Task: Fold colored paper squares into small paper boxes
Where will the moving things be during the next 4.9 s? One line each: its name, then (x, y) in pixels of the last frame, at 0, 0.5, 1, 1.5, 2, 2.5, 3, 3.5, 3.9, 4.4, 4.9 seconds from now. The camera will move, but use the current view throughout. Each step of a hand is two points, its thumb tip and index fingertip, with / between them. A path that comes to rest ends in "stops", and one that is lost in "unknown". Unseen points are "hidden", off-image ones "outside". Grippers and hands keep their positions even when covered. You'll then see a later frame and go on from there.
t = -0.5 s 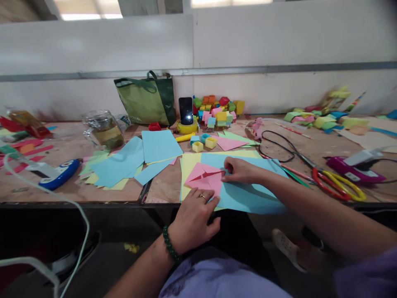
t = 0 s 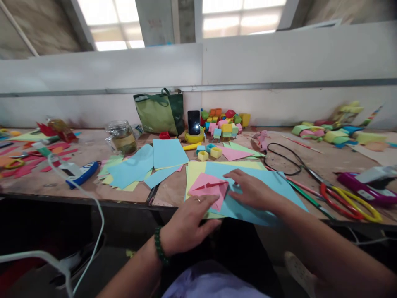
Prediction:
pink folded paper: (209, 188) (213, 195) (217, 197) (232, 193) (229, 195) (228, 191) (224, 192) (224, 192) (225, 199) (226, 195) (224, 201)
left hand: (214, 219)/(220, 196) (199, 204)/(213, 184) (215, 219)/(217, 199) (219, 199)/(213, 185) (228, 214)/(227, 203) (218, 197)/(216, 196) (216, 190)/(219, 194) (222, 196)/(218, 190) (218, 195)/(217, 196) (209, 184)/(214, 184) (210, 183)/(218, 198)
right hand: (230, 190)/(221, 177) (227, 212)/(217, 209) (230, 214)/(222, 212) (249, 202)/(246, 203) (251, 210)/(251, 216) (237, 194)/(235, 198) (231, 195)/(238, 180) (233, 195)/(228, 188) (231, 197)/(227, 196) (234, 204)/(230, 199) (234, 217)/(225, 210)

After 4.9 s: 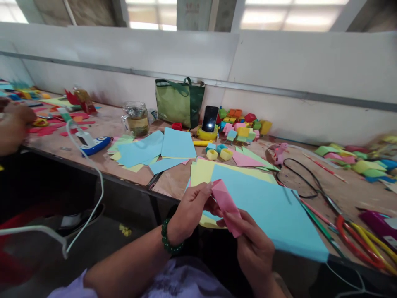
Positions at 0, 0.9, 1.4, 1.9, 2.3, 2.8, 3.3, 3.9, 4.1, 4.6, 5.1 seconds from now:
pink folded paper: (226, 206) (235, 216) (240, 221) (241, 224) (239, 229) (234, 231) (232, 232) (234, 237) (234, 238) (235, 229) (230, 234)
left hand: (216, 184)/(221, 202) (228, 216)/(244, 211) (230, 220)/(245, 221) (231, 232)/(245, 230) (232, 232)/(245, 226) (232, 236)/(238, 234) (231, 224)/(226, 232) (232, 223)/(226, 233) (231, 224)/(227, 233) (246, 244)/(238, 226) (234, 226)/(231, 228)
right hand: (233, 226)/(226, 216) (236, 217)/(235, 208) (240, 223)/(242, 218) (241, 224)/(240, 215) (242, 222)/(241, 214) (241, 224)/(239, 223) (237, 221)/(233, 223) (236, 222)/(232, 219) (236, 221)/(232, 219) (239, 217)/(238, 221) (240, 220)/(239, 222)

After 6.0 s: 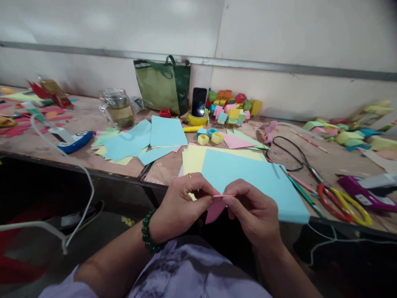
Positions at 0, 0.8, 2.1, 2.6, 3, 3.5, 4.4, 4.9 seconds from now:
pink folded paper: (216, 208) (212, 212) (222, 209) (223, 207) (226, 200) (232, 195) (240, 186) (238, 185)
left hand: (216, 196)/(219, 200) (222, 191)/(222, 197) (232, 194)/(226, 204) (233, 195)/(223, 206) (232, 197)/(219, 205) (231, 200)/(231, 209) (240, 208)/(236, 201) (221, 185)/(227, 198)
right hand: (224, 198)/(226, 201) (226, 192)/(228, 196) (236, 184)/(236, 193) (241, 178)/(239, 185) (244, 173)/(241, 180) (251, 168)/(249, 175) (265, 160)/(261, 167) (270, 168)/(263, 176)

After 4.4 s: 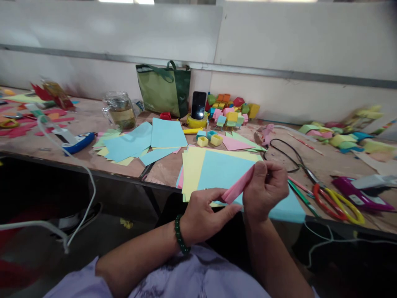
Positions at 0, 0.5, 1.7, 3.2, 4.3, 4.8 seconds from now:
pink folded paper: (239, 185) (237, 185) (222, 182) (219, 207) (220, 203) (218, 207)
left hand: (238, 206)/(235, 199) (221, 184)/(226, 197) (231, 197)/(241, 188) (224, 208)/(232, 203) (225, 197)/(235, 196) (224, 196)/(223, 210)
right hand: (262, 161)/(258, 167) (266, 168)/(260, 176) (224, 199)/(224, 203) (233, 191)/(232, 189) (225, 198)/(225, 181) (229, 190)/(235, 200)

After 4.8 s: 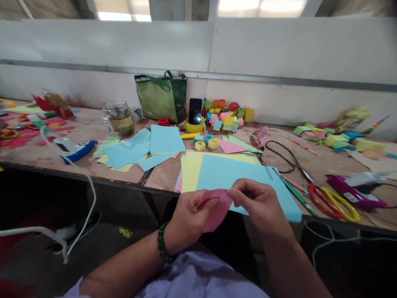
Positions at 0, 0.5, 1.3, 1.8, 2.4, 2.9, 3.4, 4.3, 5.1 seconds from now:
pink folded paper: (215, 209) (214, 196) (214, 177) (215, 176) (215, 178) (214, 175) (214, 176) (217, 176) (216, 181)
left hand: (220, 197)/(220, 211) (224, 203)/(216, 203) (224, 209)/(220, 191) (222, 212)/(221, 191) (229, 212)/(222, 190) (232, 213)/(223, 187) (225, 216)/(221, 191) (226, 216)/(218, 195) (205, 183)/(202, 178)
right hand: (224, 192)/(231, 201) (224, 179)/(233, 192) (220, 168)/(222, 165) (219, 167)/(224, 164) (219, 171)/(225, 163) (222, 180)/(229, 154) (225, 175)/(231, 156) (224, 161)/(224, 159) (228, 180)/(229, 182)

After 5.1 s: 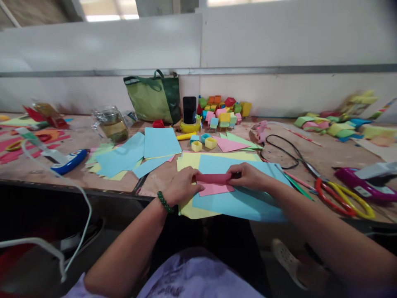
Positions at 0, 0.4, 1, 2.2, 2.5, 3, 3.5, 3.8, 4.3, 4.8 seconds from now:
pink folded paper: (215, 183) (217, 187) (217, 189) (221, 218) (224, 221) (224, 221) (222, 224) (224, 223) (222, 223) (218, 213)
left hand: (203, 187)/(200, 181) (203, 186)/(206, 188) (204, 194)/(211, 189) (221, 208)/(229, 206) (222, 211)/(232, 212) (222, 210)/(222, 209) (219, 207)/(217, 210) (220, 210)/(226, 211) (217, 206)/(228, 201) (240, 234)/(227, 199)
right hand: (227, 182)/(228, 183) (234, 185)/(227, 185) (233, 185)/(223, 187) (222, 205)/(219, 205) (225, 210)/(223, 209) (225, 213)/(225, 213) (228, 216)/(222, 210) (229, 212)/(226, 213) (230, 213)/(228, 214) (225, 212)/(225, 213)

